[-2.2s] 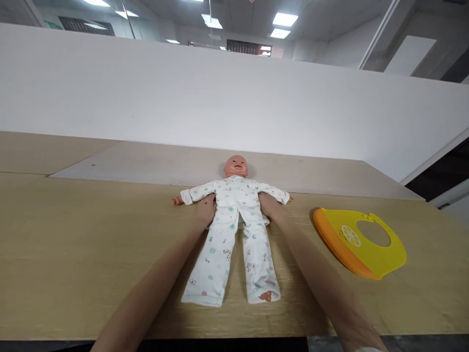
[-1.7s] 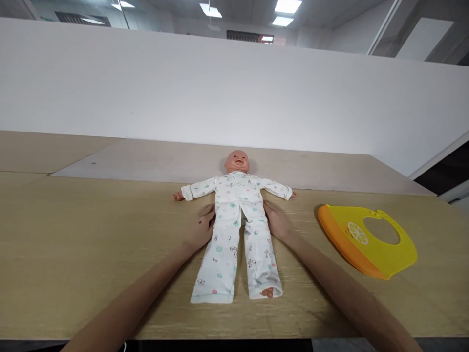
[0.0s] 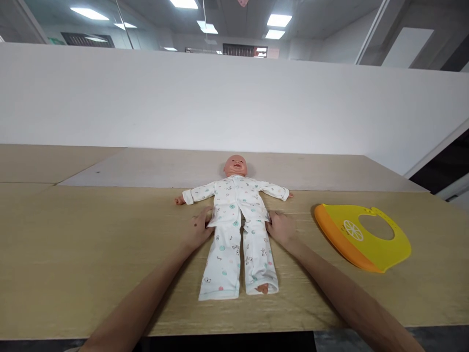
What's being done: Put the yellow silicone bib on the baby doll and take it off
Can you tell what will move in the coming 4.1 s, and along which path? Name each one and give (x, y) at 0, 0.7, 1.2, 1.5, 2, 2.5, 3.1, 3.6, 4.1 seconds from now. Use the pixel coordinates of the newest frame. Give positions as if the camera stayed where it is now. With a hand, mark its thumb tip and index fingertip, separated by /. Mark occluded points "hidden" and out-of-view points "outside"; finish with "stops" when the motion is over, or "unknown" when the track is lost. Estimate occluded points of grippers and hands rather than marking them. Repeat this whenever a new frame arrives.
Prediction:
left hand: (213, 223)/(213, 210) (188, 208)/(189, 209) (200, 216)/(202, 217) (201, 217)/(203, 217) (203, 221)/(202, 225) (205, 221)/(207, 216) (209, 227)/(205, 226) (212, 224)/(213, 226) (204, 216)/(204, 224)
right hand: (267, 220)/(271, 220) (277, 214)/(279, 223) (272, 212)/(277, 221) (271, 212)/(276, 221) (269, 215)/(276, 222) (266, 223)/(273, 224) (267, 219)/(271, 221) (266, 220)/(270, 223) (269, 224)/(276, 230)

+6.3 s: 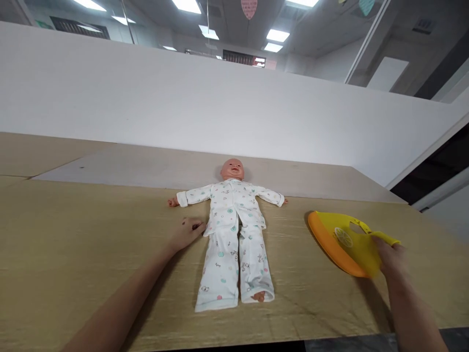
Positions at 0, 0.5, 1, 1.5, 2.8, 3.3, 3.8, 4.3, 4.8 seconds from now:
yellow silicone bib: hidden (319, 184) (237, 188) (237, 187) (234, 190) (234, 188) (234, 190) stops
left hand: (206, 224)/(195, 235) (215, 189)/(216, 201) (192, 157)/(227, 166) (221, 170)/(224, 169) (215, 181)/(215, 181) (217, 176)/(217, 178) (215, 168)/(219, 172) (211, 169)/(218, 167) (213, 171)/(223, 171)

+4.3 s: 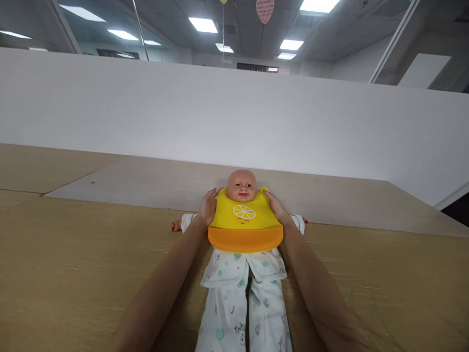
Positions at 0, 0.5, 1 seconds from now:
right hand: (261, 193)/(253, 195) (257, 199)/(252, 200) (248, 195)/(243, 199)

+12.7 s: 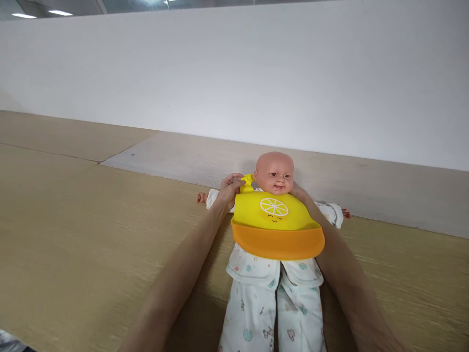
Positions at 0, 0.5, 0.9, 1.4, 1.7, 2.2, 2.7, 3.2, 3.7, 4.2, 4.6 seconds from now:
baby doll in white pajamas: (277, 263) (276, 263) (275, 259) (274, 256) stops
left hand: (247, 182)/(242, 177) (251, 185)/(248, 180) (253, 185)/(254, 174) (254, 182)/(255, 175) (251, 183)/(252, 170) (251, 185)/(252, 171) (249, 186)/(252, 174) (251, 188)/(250, 183) (248, 197)/(248, 196) (225, 206)/(239, 215) (220, 218)/(234, 210)
right hand: (279, 191)/(274, 183) (272, 176)/(269, 176) unknown

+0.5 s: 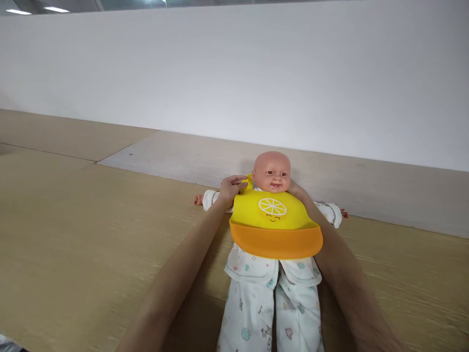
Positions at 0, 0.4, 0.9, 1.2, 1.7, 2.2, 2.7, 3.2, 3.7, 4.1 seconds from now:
baby doll in white pajamas: (275, 262) (274, 258) (272, 255) stops
left hand: (250, 184)/(247, 179) (252, 184)/(253, 173) (253, 182)/(254, 174) (250, 182)/(251, 170) (250, 184)/(251, 170) (248, 185)/(251, 174) (250, 188)/(249, 182) (246, 196)/(246, 196) (224, 206)/(238, 214) (219, 217)/(232, 209)

